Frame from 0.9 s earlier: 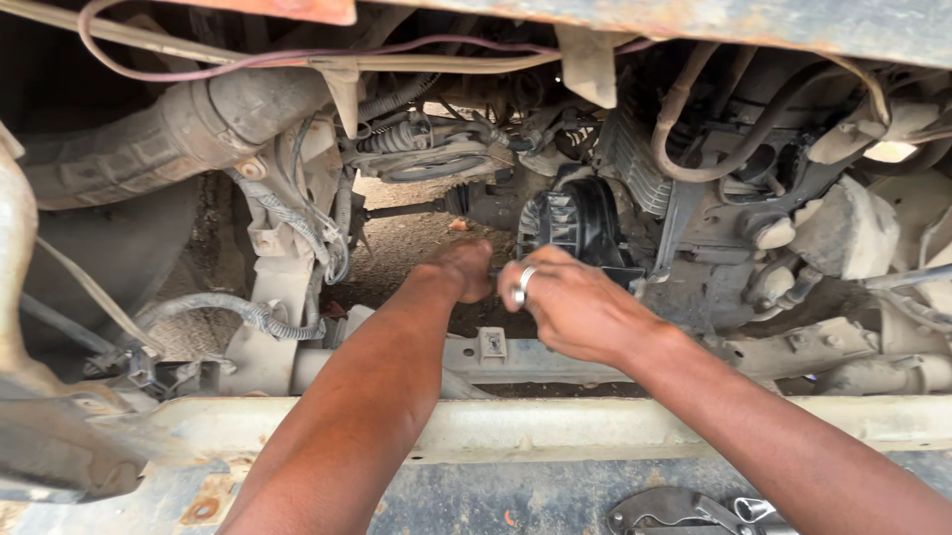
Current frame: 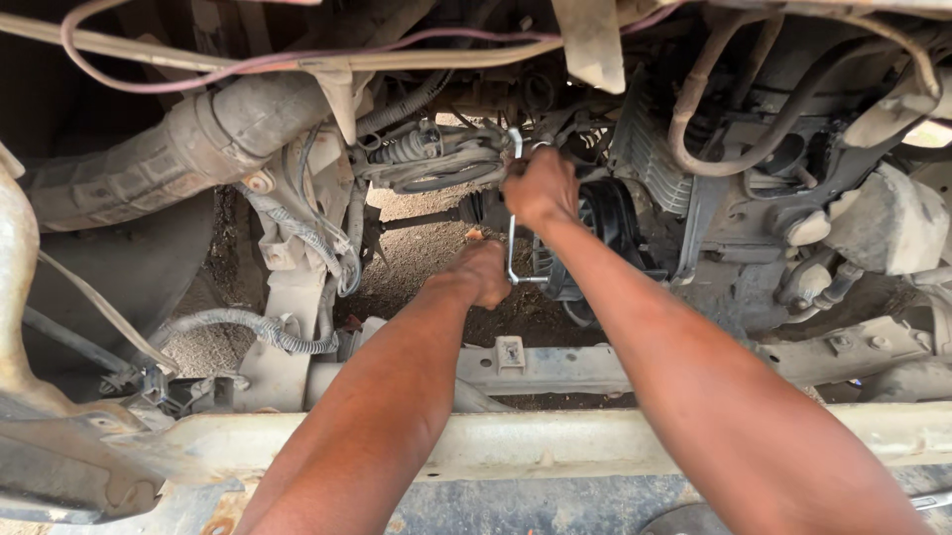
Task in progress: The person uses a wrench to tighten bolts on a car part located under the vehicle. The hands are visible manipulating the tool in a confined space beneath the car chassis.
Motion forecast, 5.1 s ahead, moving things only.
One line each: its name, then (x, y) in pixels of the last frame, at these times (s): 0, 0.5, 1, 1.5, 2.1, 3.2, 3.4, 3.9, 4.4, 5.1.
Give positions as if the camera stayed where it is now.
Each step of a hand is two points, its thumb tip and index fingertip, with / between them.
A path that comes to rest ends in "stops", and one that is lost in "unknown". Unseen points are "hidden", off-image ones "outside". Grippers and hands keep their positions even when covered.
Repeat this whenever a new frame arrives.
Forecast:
chrome offset ring wrench: (512, 213) (526, 316) (529, 224) (530, 214) (540, 211) (550, 226) (552, 225) (554, 225) (553, 228) (560, 219)
left hand: (494, 294)/(492, 278) (498, 301)/(493, 280) (493, 293)/(495, 277) (503, 288)/(505, 276) (505, 279)/(501, 274) (504, 291)/(541, 269) (506, 287)/(531, 274) (517, 274)/(535, 280) (531, 270)/(532, 287) (514, 264)/(538, 280)
right hand: (514, 185)/(514, 183) (555, 353)/(515, 346) (522, 209)/(508, 192) (524, 196)/(533, 205) (537, 144)/(538, 148) (556, 143)/(555, 134) (555, 147)/(554, 140) (552, 146)/(553, 145) (553, 147)/(554, 144) (561, 134)/(560, 130)

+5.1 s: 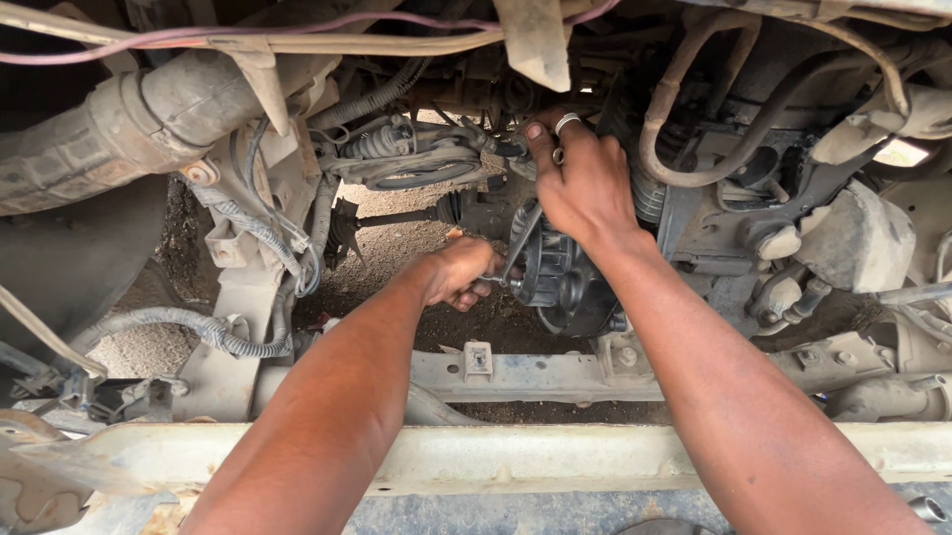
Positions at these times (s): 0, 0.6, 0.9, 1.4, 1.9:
right hand: (534, 129)/(535, 125) (532, 133)/(532, 129) (538, 128)/(535, 125) (514, 135)/(518, 133) (514, 143)/(517, 141)

